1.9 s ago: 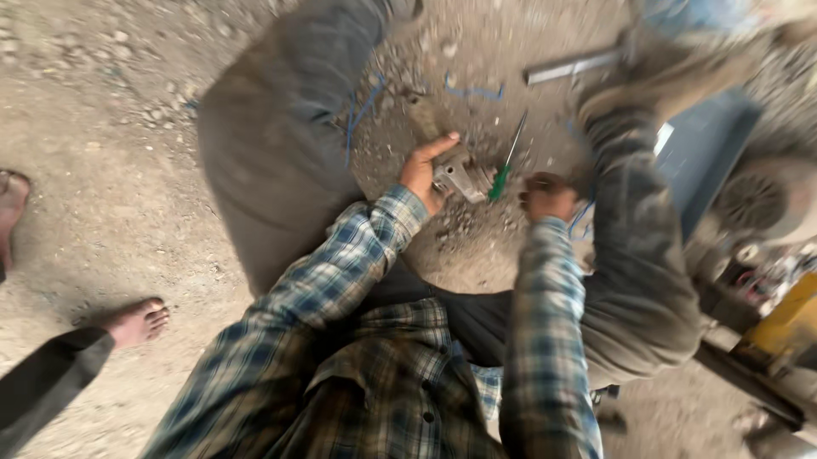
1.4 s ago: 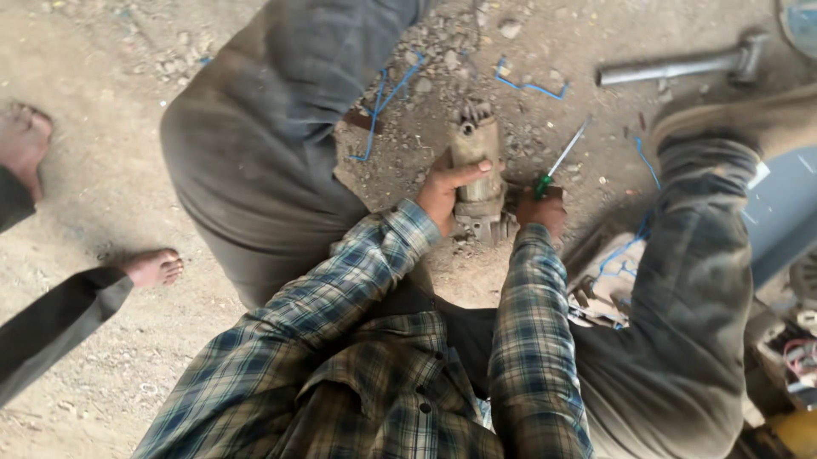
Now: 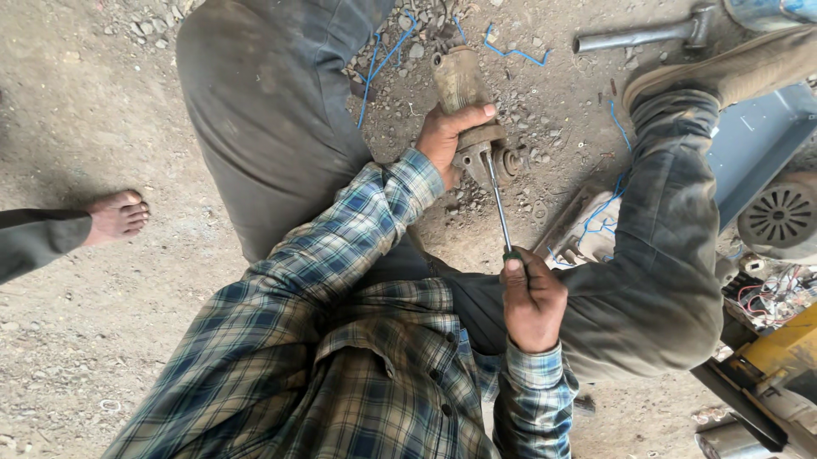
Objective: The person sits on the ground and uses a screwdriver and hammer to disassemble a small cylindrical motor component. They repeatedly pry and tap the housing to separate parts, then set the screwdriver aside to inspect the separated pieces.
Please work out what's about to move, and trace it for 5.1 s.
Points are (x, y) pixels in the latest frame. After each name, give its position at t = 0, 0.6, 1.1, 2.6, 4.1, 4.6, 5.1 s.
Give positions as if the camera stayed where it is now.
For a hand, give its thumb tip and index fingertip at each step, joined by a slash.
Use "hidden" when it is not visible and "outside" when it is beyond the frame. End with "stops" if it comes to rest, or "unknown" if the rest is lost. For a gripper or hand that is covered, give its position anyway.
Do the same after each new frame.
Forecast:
left hand: (489, 111)/(487, 105) (491, 110)/(489, 106) (483, 107)/(473, 95) (503, 115)/(489, 94) stops
right hand: (510, 262)/(509, 252) (509, 243)/(511, 233) (508, 232)/(518, 227) (508, 252)/(507, 250) (502, 260)/(500, 264) (505, 260)/(509, 262) (504, 261)/(509, 259)

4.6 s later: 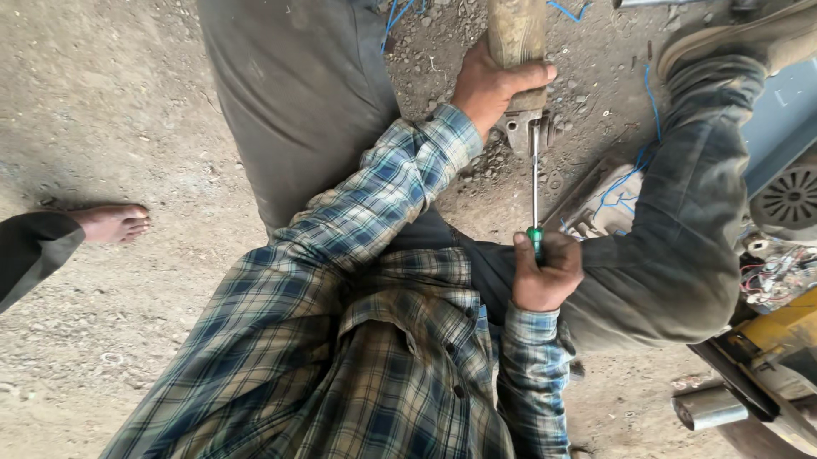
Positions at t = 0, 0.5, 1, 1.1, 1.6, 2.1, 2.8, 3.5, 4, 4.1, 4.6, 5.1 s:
dusty cylindrical grinder motor with metal head: (520, 66) (520, 65) (516, 61) (516, 61) (517, 66) (534, 76) (533, 66) (522, 72) (523, 79) (519, 78) (513, 84) (516, 87)
green-handled screwdriver: (535, 204) (534, 202) (528, 201) (530, 202) (530, 222) (546, 136) (570, 159) (536, 214) (542, 213) (540, 213) (537, 215) (527, 234)
left hand: (548, 73)/(538, 45) (547, 71)/(536, 44) (544, 70)/(532, 44) (545, 70)/(532, 42) (546, 73)/(532, 43) (558, 97)/(536, 53) (549, 61)/(538, 38) (548, 65)/(549, 59) (551, 71)/(552, 68) (551, 72)/(549, 68) (541, 71)/(540, 73) (544, 82)/(542, 77)
right hand: (529, 233)/(533, 235) (528, 233)/(533, 231) (529, 232)/(525, 227) (530, 230)/(526, 232) (518, 228)/(538, 234) (533, 147)/(542, 147) (545, 201)/(553, 182) (531, 252)/(534, 234) (531, 244)/(549, 231) (531, 246)/(554, 234) (533, 250)/(550, 235) (544, 268)/(536, 238)

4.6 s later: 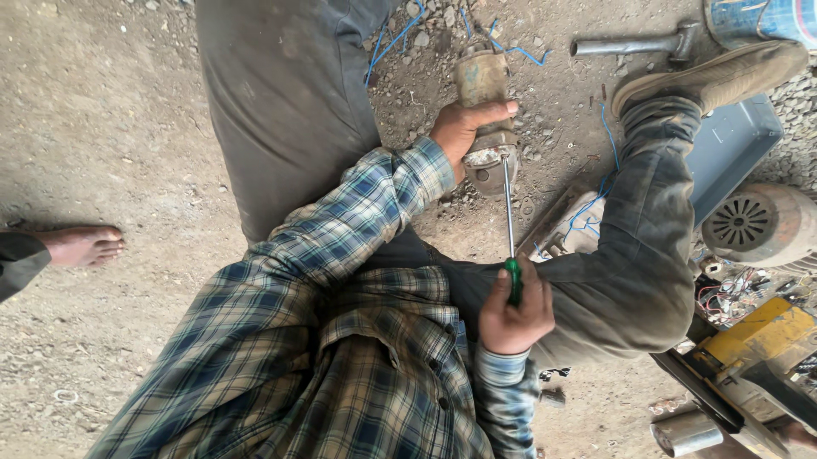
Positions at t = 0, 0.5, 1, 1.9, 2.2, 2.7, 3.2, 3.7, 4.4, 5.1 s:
dusty cylindrical grinder motor with metal head: (486, 119) (489, 121) (489, 120) (479, 140) (471, 156) (458, 176) (471, 162) (463, 165) (469, 153) (463, 158)
green-handled screwdriver: (511, 235) (503, 252) (500, 231) (506, 237) (511, 220) (504, 222) (517, 208) (506, 204) (500, 200) (504, 212)
left hand: (510, 107)/(509, 110) (513, 117)/(511, 114) (510, 115)/(507, 115) (500, 132)/(490, 140) (491, 148)/(483, 161) (473, 163)/(461, 173) (477, 152)/(479, 160) (473, 153)/(479, 157) (470, 166)/(461, 170) (474, 143)/(478, 154)
right hand: (508, 268)/(524, 253) (519, 283)/(511, 256) (510, 264)/(494, 248) (510, 268)/(516, 239) (516, 249)/(521, 232) (517, 236)/(519, 223) (522, 228)/(519, 217) (515, 226)/(516, 209) (501, 226)/(500, 216) (511, 245)/(514, 224)

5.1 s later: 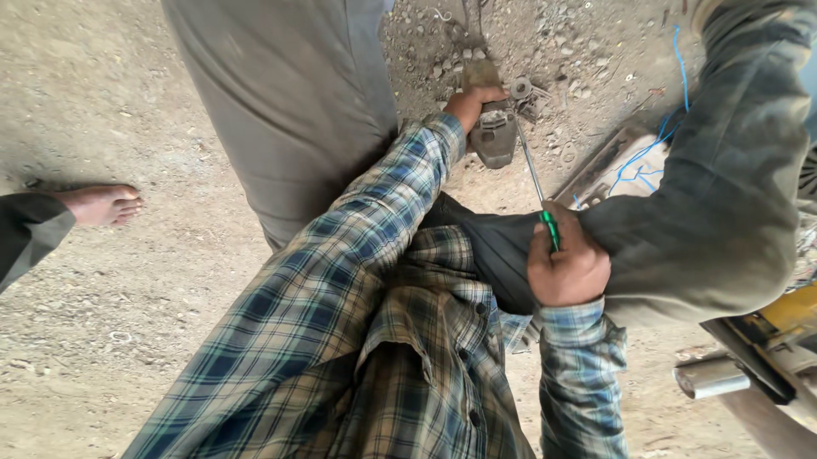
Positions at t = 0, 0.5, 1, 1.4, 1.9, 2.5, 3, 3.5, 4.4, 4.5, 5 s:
green-handled screwdriver: (537, 187) (531, 180) (526, 178) (525, 177) (528, 176) (523, 172) (531, 170) (529, 163) (516, 159) (514, 159) (514, 148)
left hand: (502, 93)/(505, 105) (492, 97)/(504, 105) (503, 92)/(506, 109) (503, 94)/(510, 115) (504, 95)/(511, 111) (505, 97)/(512, 99) (510, 89)/(493, 110) (511, 94)/(497, 109) (510, 87)/(508, 98) (511, 84)/(511, 96) (522, 82)/(508, 85)
right hand: (544, 224)/(549, 201) (538, 207)/(542, 187) (534, 207)/(541, 188) (535, 203)/(541, 187) (548, 201)/(539, 191) (534, 193)/(532, 185) (538, 189)/(537, 182) (539, 185)/(538, 180) (521, 179)/(528, 167) (519, 181)/(528, 168) (525, 180)/(529, 150)

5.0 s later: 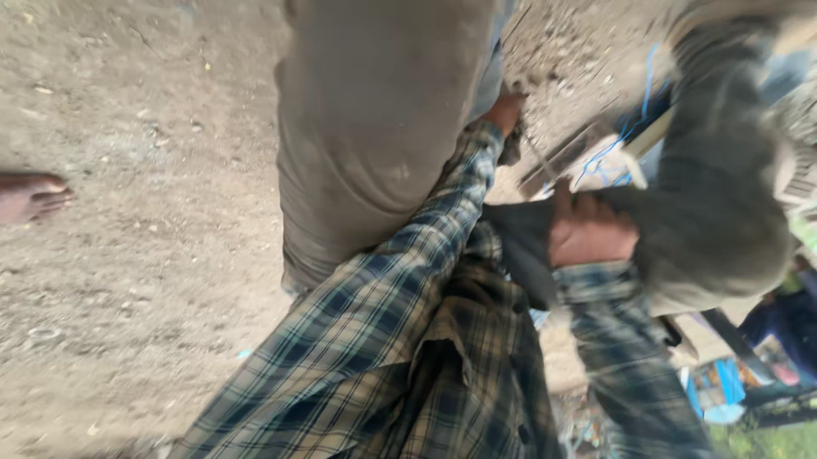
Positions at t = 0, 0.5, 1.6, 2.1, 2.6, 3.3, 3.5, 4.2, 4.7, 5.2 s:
dusty cylindrical grinder motor with metal head: (509, 121) (513, 107) (514, 110) (503, 107) (486, 113) (464, 91) (468, 90) (472, 88) (466, 79) (464, 91)
green-handled screwdriver: (550, 175) (555, 190) (569, 181) (562, 184) (553, 187) (540, 190) (554, 185) (543, 182) (547, 185) (540, 185)
left hand: (537, 90)/(518, 88) (532, 86)/(487, 96) (533, 92)/(482, 95) (525, 91)/(483, 103) (496, 100)/(474, 110) (484, 79)/(487, 85) (488, 81)/(492, 83) (493, 77)/(494, 83) (482, 68)/(487, 74) (483, 77)/(471, 89)
right hand: (558, 207)/(566, 180) (565, 194)/(555, 210) (581, 202)/(589, 212) (569, 199)/(583, 211) (553, 213)/(570, 219) (534, 204)/(540, 212) (553, 203)/(569, 196) (533, 200)/(547, 209) (543, 207)/(548, 213) (541, 201)/(552, 206)

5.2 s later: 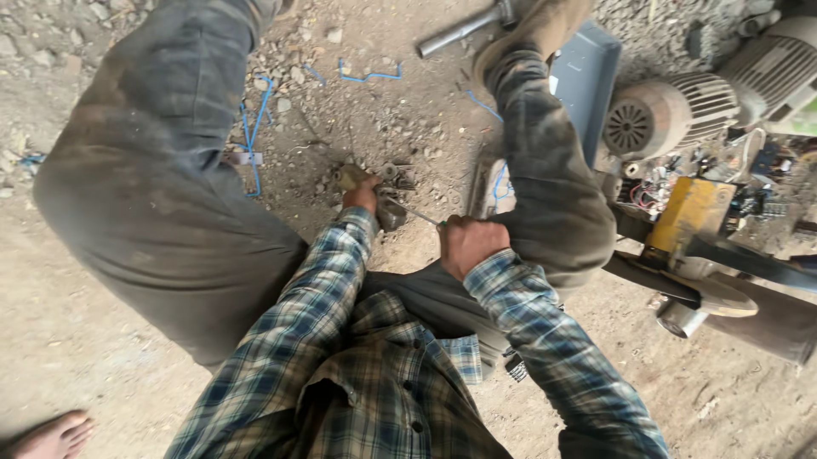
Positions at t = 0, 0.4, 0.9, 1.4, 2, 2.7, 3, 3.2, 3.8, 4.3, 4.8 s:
dusty cylindrical grinder motor with metal head: (370, 195) (379, 193) (380, 190) (380, 191) (389, 155) (392, 152) (391, 150) (386, 148) (352, 132) (382, 144) (381, 139)
green-handled screwdriver: (434, 222) (444, 219) (442, 214) (440, 217) (436, 169) (441, 188) (450, 178) (434, 181) (463, 159) (449, 193) (452, 247)
left hand: (374, 179)/(377, 191) (387, 174)/(385, 191) (387, 175)/(392, 188) (387, 174)/(391, 190) (401, 152)/(385, 144) (418, 156)/(379, 133) (417, 153)/(378, 131) (412, 153)/(375, 131) (373, 134)/(350, 113) (380, 132)/(397, 128) (395, 132)/(398, 131)
right hand: (443, 232)/(456, 230) (446, 224)/(467, 226) (446, 224)/(462, 219) (453, 221)/(462, 217) (417, 205)/(430, 194) (425, 198)/(436, 194) (425, 200)/(439, 193) (423, 202)/(432, 187) (451, 194)/(452, 191) (466, 221)/(461, 212) (470, 278)/(470, 257)

